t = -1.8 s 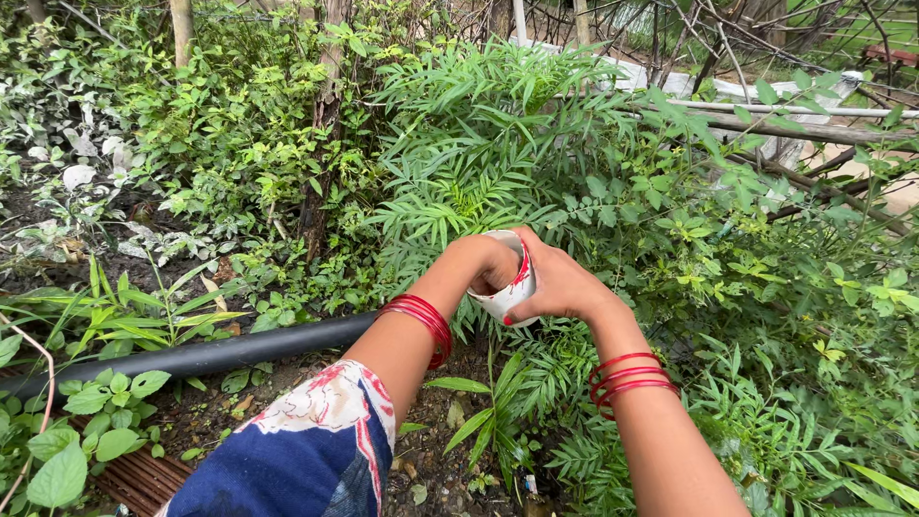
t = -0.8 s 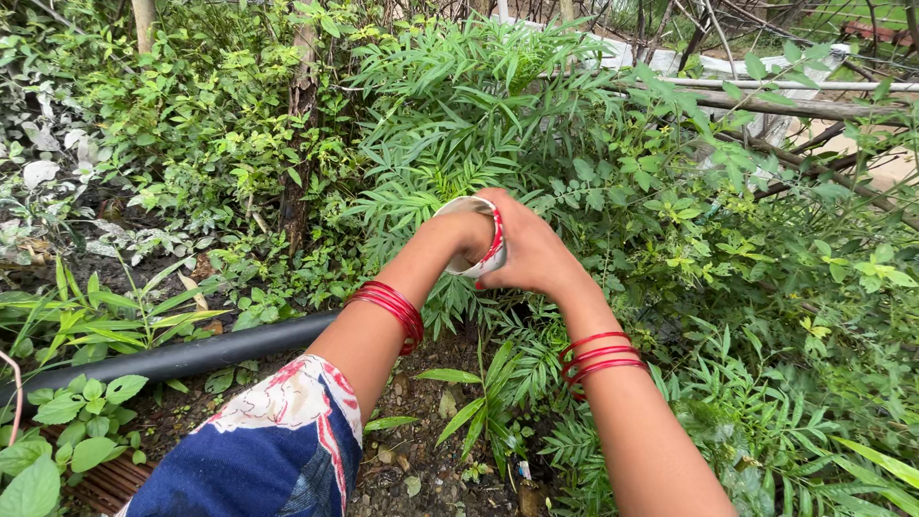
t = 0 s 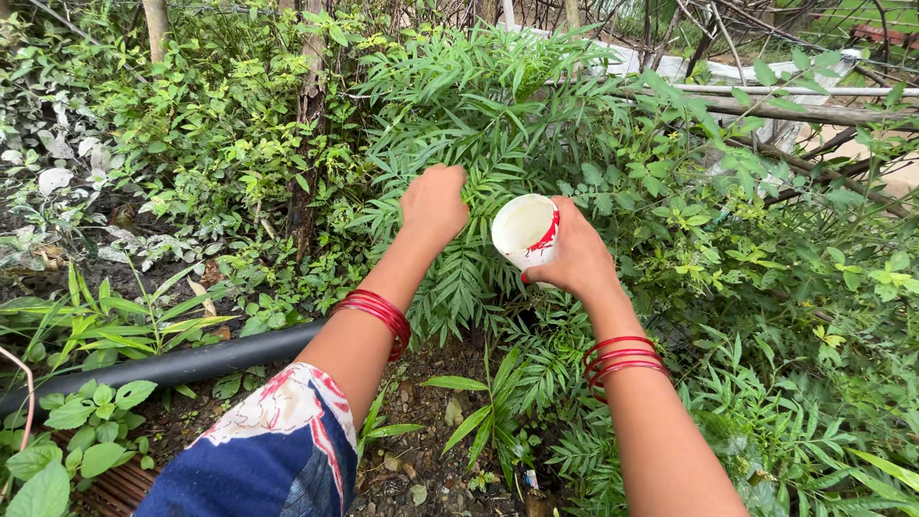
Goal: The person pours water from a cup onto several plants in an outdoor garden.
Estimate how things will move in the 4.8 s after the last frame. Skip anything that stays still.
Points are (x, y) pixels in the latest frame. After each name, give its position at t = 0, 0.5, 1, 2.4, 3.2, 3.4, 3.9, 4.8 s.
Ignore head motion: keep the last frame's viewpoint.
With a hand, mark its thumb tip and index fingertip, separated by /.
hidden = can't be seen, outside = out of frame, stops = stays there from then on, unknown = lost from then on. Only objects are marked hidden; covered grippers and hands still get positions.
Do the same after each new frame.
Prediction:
white cup with red markings: (530, 238) (473, 251) (525, 260) (543, 253) (514, 263) (537, 266) (521, 260) (538, 271)
left hand: (456, 209)/(458, 196) (484, 260)/(485, 251) (485, 179)/(498, 176) (502, 223)/(496, 207) (512, 259)/(515, 260) (501, 196)/(514, 196) (523, 275)/(536, 267) (484, 244)/(498, 224)
right hand: (526, 278)/(548, 208) (476, 293)/(478, 208) (523, 298)/(539, 231) (539, 293)/(561, 224) (515, 299)/(526, 225) (537, 304)/(554, 236) (522, 296)/(531, 221) (540, 308)/(557, 239)

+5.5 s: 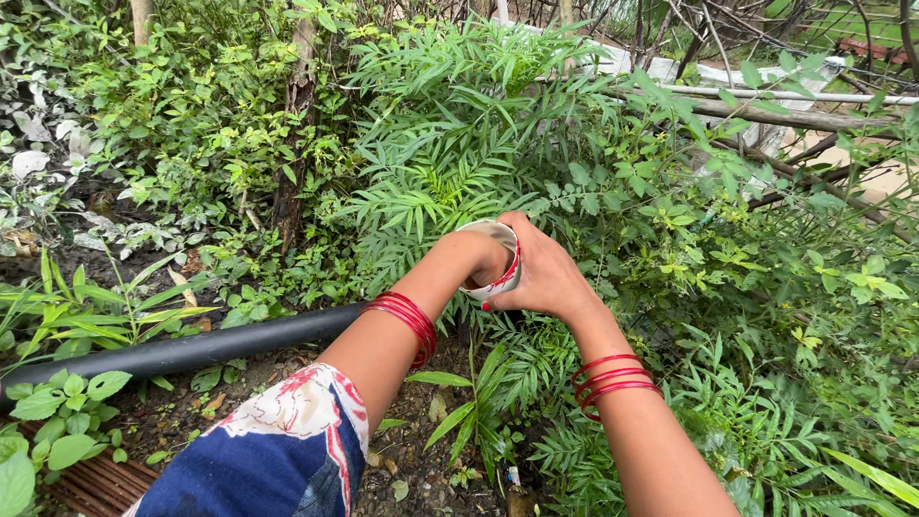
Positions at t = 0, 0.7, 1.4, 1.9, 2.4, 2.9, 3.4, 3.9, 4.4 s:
white cup with red markings: (492, 264) (536, 276) (503, 282) (540, 288) (496, 279) (519, 308) (524, 298) (504, 296) (540, 319)
left hand: (490, 286)/(503, 284) (493, 235)/(512, 242) (496, 296)/(506, 296) (506, 229)/(530, 224) (495, 299)/(505, 300) (498, 256)/(513, 273) (514, 272)/(524, 280) (505, 315)/(514, 311) (470, 240)/(481, 245)
right hand: (487, 307)/(500, 224) (530, 313)/(550, 246) (504, 318)/(514, 245) (538, 322)/(555, 262) (495, 320)/(495, 245) (523, 343)/(529, 274) (528, 328)/(536, 260) (507, 330)/(500, 256) (545, 347)/(543, 283)

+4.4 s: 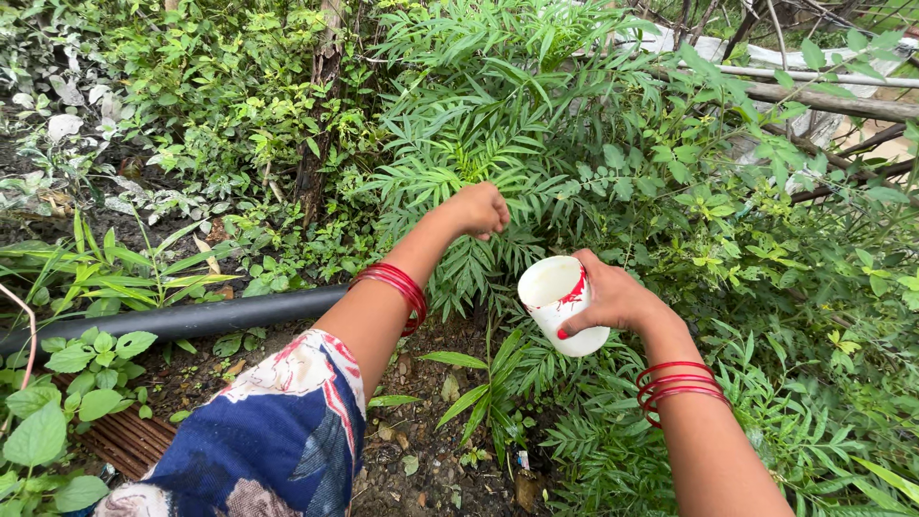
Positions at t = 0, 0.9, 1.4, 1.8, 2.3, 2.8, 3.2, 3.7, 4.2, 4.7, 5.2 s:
white cup with red markings: (563, 304) (534, 299) (578, 249) (551, 224) (547, 270) (523, 266) (506, 263) (544, 269) (503, 253) (515, 254) (554, 266)
left hand: (494, 221)/(504, 227) (537, 283)/(541, 291) (541, 204)/(535, 173) (534, 270)/(549, 197) (498, 289)/(567, 247) (490, 296)/(550, 245) (471, 294)/(519, 234) (493, 283)/(569, 245) (469, 282)/(515, 225) (478, 288)/(524, 231) (504, 289)/(574, 240)
right hand: (567, 334)/(568, 268) (542, 324)/(536, 248) (566, 266)/(602, 211) (597, 202)/(587, 196) (519, 288)/(518, 270) (548, 291)/(539, 280) (616, 273)/(603, 265) (515, 287)/(508, 260) (587, 272)/(578, 262) (571, 270)/(555, 263) (519, 285)/(511, 254)

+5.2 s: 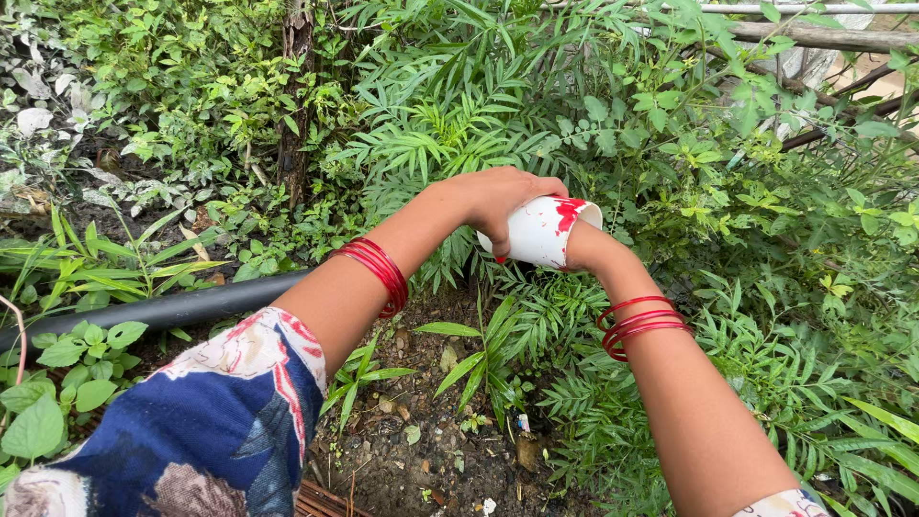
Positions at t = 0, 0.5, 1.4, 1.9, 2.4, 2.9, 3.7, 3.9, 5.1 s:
white cup with red markings: (543, 231) (483, 229) (523, 225) (498, 229) (559, 234) (495, 234) (544, 145) (562, 116) (523, 245)
left hand: (494, 258)/(562, 203) (452, 262)/(485, 200) (486, 257)/(543, 198) (463, 264)/(506, 201) (515, 264)/(583, 207) (463, 267)/(504, 210) (525, 200)/(526, 107) (534, 183)/(544, 80) (507, 223)/(517, 231)
right hand: (510, 254)/(501, 223) (602, 233)/(587, 230) (541, 232)/(529, 233) (591, 220)/(571, 220) (546, 248)/(541, 246) (600, 242)/(585, 246) (546, 185)/(596, 82) (547, 153)/(603, 45) (519, 277)/(521, 182)

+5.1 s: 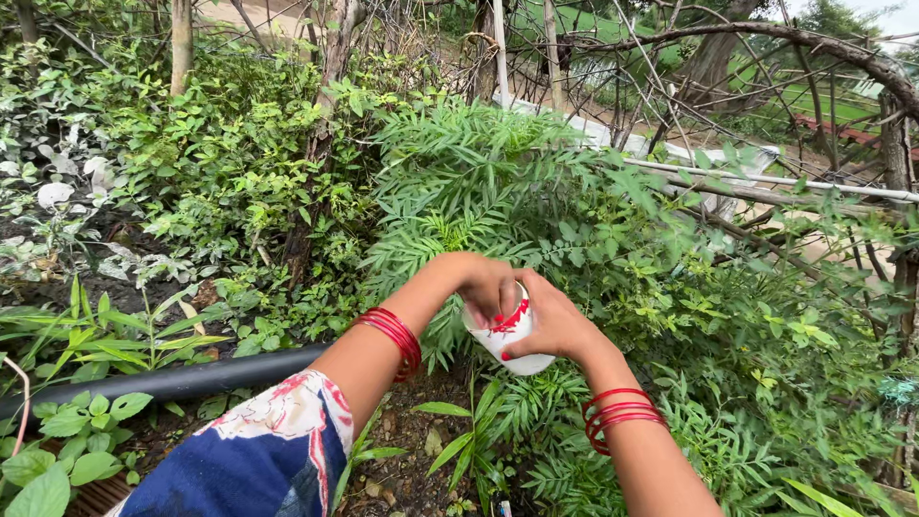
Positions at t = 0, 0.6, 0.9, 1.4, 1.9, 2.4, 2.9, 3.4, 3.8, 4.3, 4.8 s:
white cup with red markings: (511, 330) (516, 313) (480, 315) (479, 320) (534, 336) (494, 317) (497, 319) (542, 311) (485, 274) (506, 314) (480, 325)
left hand: (495, 311)/(504, 318) (499, 304)/(511, 309) (482, 317)/(487, 319) (483, 325)/(489, 326) (457, 286)/(465, 276) (489, 324)/(497, 325) (494, 326)/(503, 325) (473, 319)/(490, 275) (471, 313)/(479, 249) (465, 334)/(523, 288) (453, 356)/(487, 301)
right hand: (507, 357)/(510, 279) (511, 339)/(531, 270) (479, 345)/(482, 273) (478, 351)/(483, 277) (531, 365)/(547, 295) (492, 350)/(498, 276) (494, 349)/(505, 273) (523, 323)/(569, 266) (537, 266)/(528, 260) (478, 331)/(476, 306) (553, 334)/(535, 329)

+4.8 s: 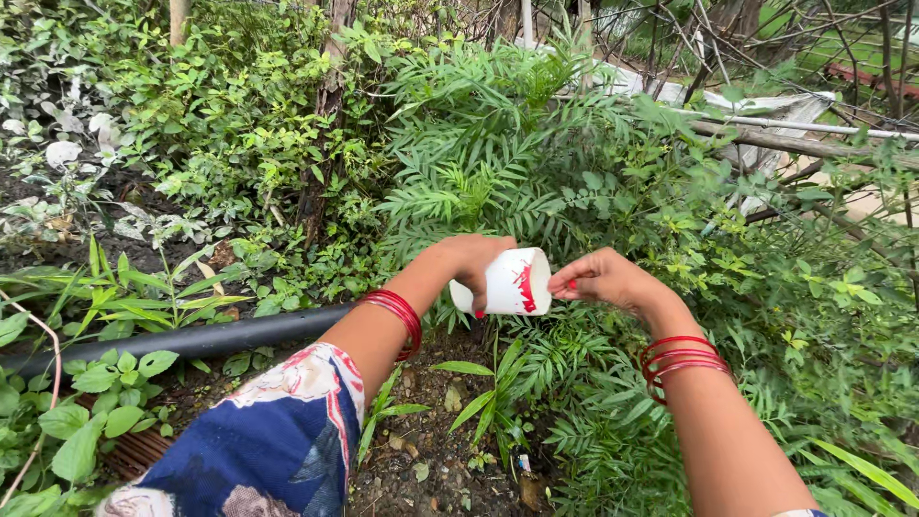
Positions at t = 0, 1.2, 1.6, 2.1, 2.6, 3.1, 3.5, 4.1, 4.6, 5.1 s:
white cup with red markings: (503, 281) (524, 292) (504, 293) (522, 281) (565, 297) (522, 280) (506, 273) (556, 303) (526, 289) (534, 284)
left hand: (475, 314)/(509, 258) (493, 327)/(528, 271) (477, 327)/(505, 269) (496, 318)/(522, 258) (531, 307)/(578, 264) (488, 310)/(520, 252) (477, 309)/(501, 250) (512, 324)/(564, 277) (491, 321)/(520, 265) (503, 316)/(527, 257)
right hand: (578, 291)/(558, 285) (576, 288)/(559, 290) (613, 287)/(594, 271) (573, 277)/(550, 276) (536, 302)/(533, 298) (590, 279)/(571, 274) (595, 265)/(577, 258) (533, 326)/(532, 314) (569, 287)/(561, 288) (571, 299)/(560, 297)

